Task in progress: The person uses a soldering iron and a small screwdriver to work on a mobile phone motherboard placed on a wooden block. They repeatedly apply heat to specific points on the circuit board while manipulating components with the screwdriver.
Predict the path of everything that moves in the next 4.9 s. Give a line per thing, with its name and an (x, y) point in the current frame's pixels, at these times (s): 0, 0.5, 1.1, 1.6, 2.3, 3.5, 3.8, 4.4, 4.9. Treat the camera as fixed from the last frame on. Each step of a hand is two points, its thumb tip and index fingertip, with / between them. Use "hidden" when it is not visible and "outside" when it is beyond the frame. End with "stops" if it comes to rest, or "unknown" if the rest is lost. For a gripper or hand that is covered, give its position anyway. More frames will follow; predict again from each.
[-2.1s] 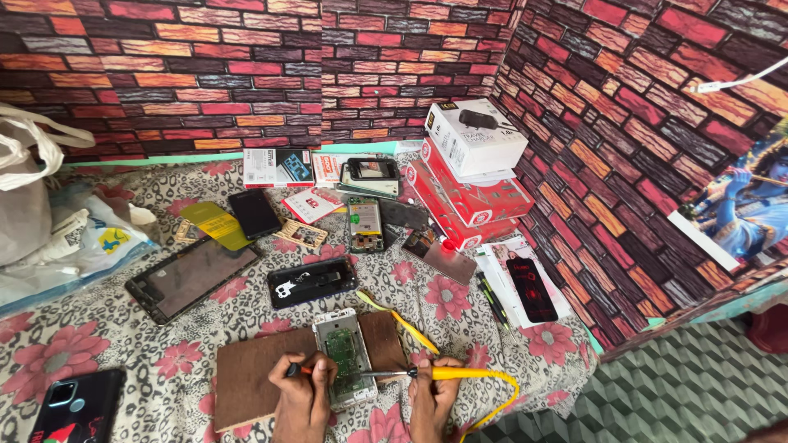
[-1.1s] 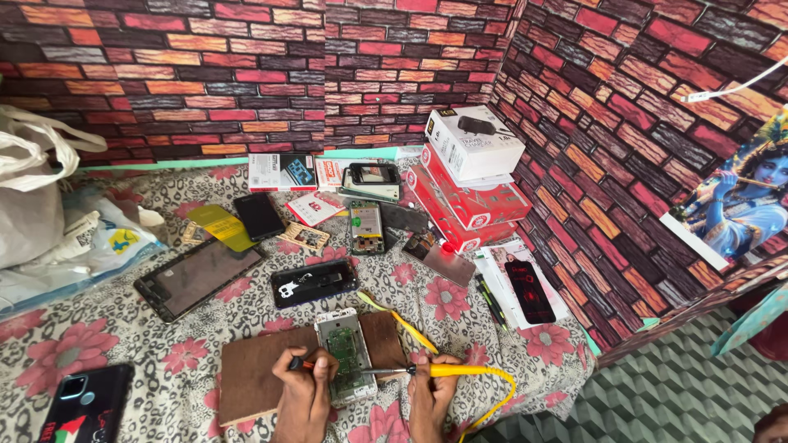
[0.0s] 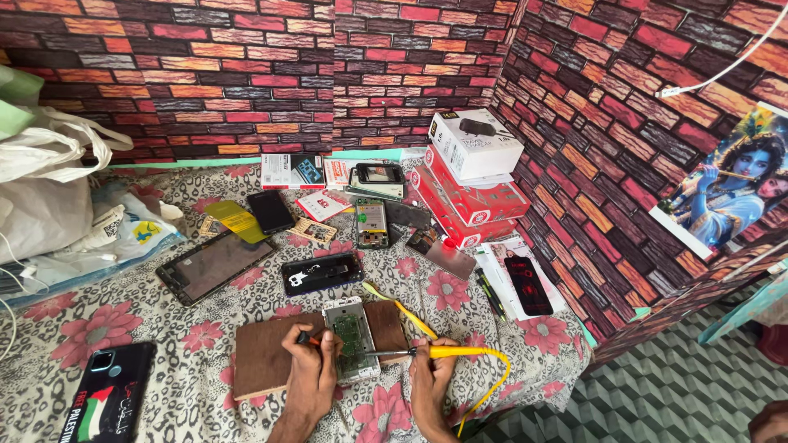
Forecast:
left hand: (328, 336)/(312, 335) (331, 340)/(315, 338) (328, 338)/(314, 335) (330, 340)/(309, 317) (330, 339)/(313, 322) (327, 342)/(310, 328) (327, 342)/(310, 330) (322, 339)/(303, 329) (325, 343)/(308, 332)

